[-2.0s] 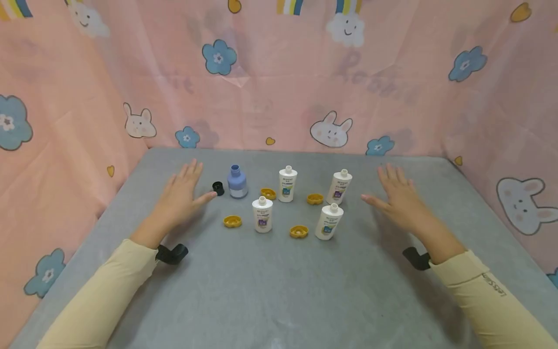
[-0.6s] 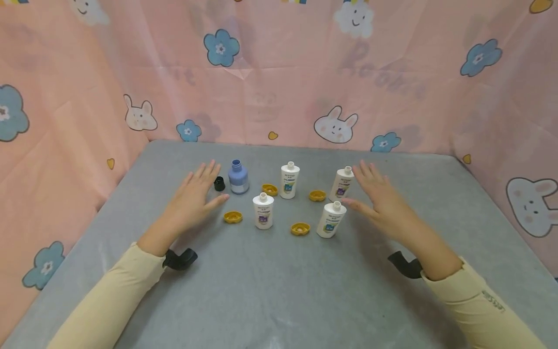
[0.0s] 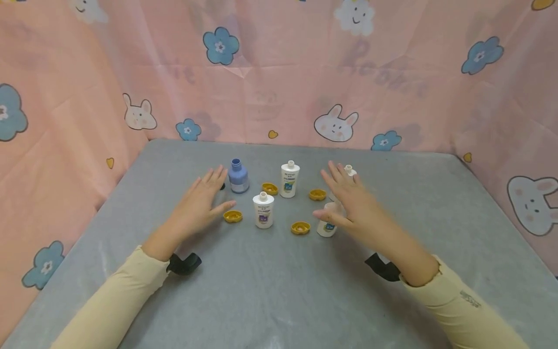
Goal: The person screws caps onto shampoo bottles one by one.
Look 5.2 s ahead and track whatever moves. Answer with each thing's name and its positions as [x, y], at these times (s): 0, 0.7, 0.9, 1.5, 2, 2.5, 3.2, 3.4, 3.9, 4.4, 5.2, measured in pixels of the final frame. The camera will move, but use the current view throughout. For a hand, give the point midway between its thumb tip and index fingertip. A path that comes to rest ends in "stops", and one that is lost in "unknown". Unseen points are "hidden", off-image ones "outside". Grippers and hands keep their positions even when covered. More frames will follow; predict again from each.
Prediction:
white shampoo bottle with purple label: [263, 211] [263, 211] [263, 211] [263, 211] [263, 211] [263, 211] [264, 210] [264, 210] [272, 209] [284, 211] [286, 212]
gold oval bottle cap: [233, 216] [233, 216] [233, 216] [233, 216] [233, 216] [233, 216] [233, 215] [233, 215] [234, 202] [250, 192] [254, 192]
left hand: [241, 187] [250, 194] [250, 196] [248, 204] [245, 210] [243, 213] [244, 215] [244, 215] [246, 204] [263, 193] [262, 193]
right hand: [326, 191] [299, 203] unknown

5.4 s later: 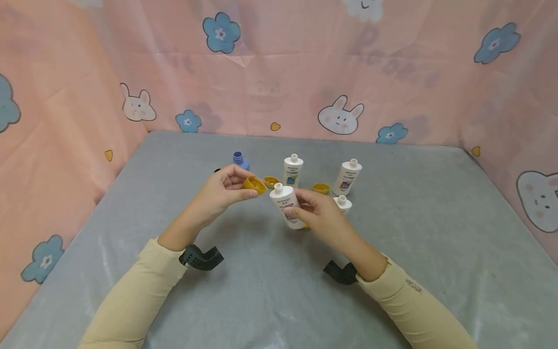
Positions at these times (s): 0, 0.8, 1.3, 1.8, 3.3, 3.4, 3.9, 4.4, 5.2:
gold oval bottle cap: [255, 185] [260, 185] [263, 191] [265, 196] stops
left hand: [264, 186] [268, 185] [270, 189] [271, 194] [271, 185] [272, 187] [276, 194] [276, 192] [274, 197]
right hand: [292, 201] [289, 207] [288, 208] stops

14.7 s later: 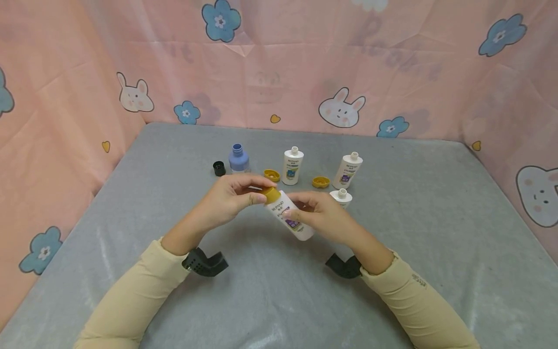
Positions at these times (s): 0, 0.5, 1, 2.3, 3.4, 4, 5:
gold oval bottle cap: [271, 195] [270, 200] [273, 183] [274, 188] [275, 187] [276, 188] [279, 180]
right hand: [289, 208] [289, 211] [292, 200] [292, 204] [293, 204] [293, 205] [295, 198]

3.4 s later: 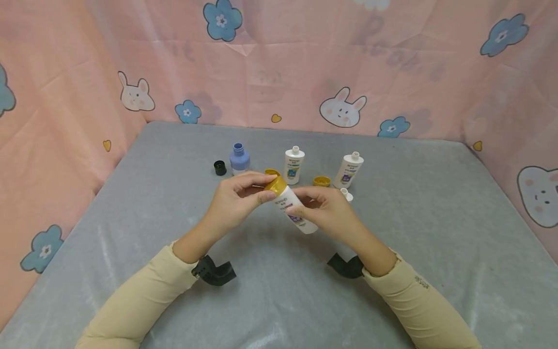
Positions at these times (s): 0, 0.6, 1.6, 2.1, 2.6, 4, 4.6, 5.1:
white shampoo bottle with purple label: [295, 208] [295, 211] [297, 207] [287, 198] [267, 187] [261, 191] [265, 188] [265, 188]
gold oval bottle cap: [276, 186] [277, 187] [280, 180] [271, 173] [260, 165] [259, 173] stops
left hand: [284, 188] [285, 188] [284, 187] [280, 184] [266, 173] [262, 172] [271, 172] [304, 192]
right hand: [294, 203] [294, 205] [296, 197] [286, 189] [271, 180] [269, 183] [290, 184] [339, 176]

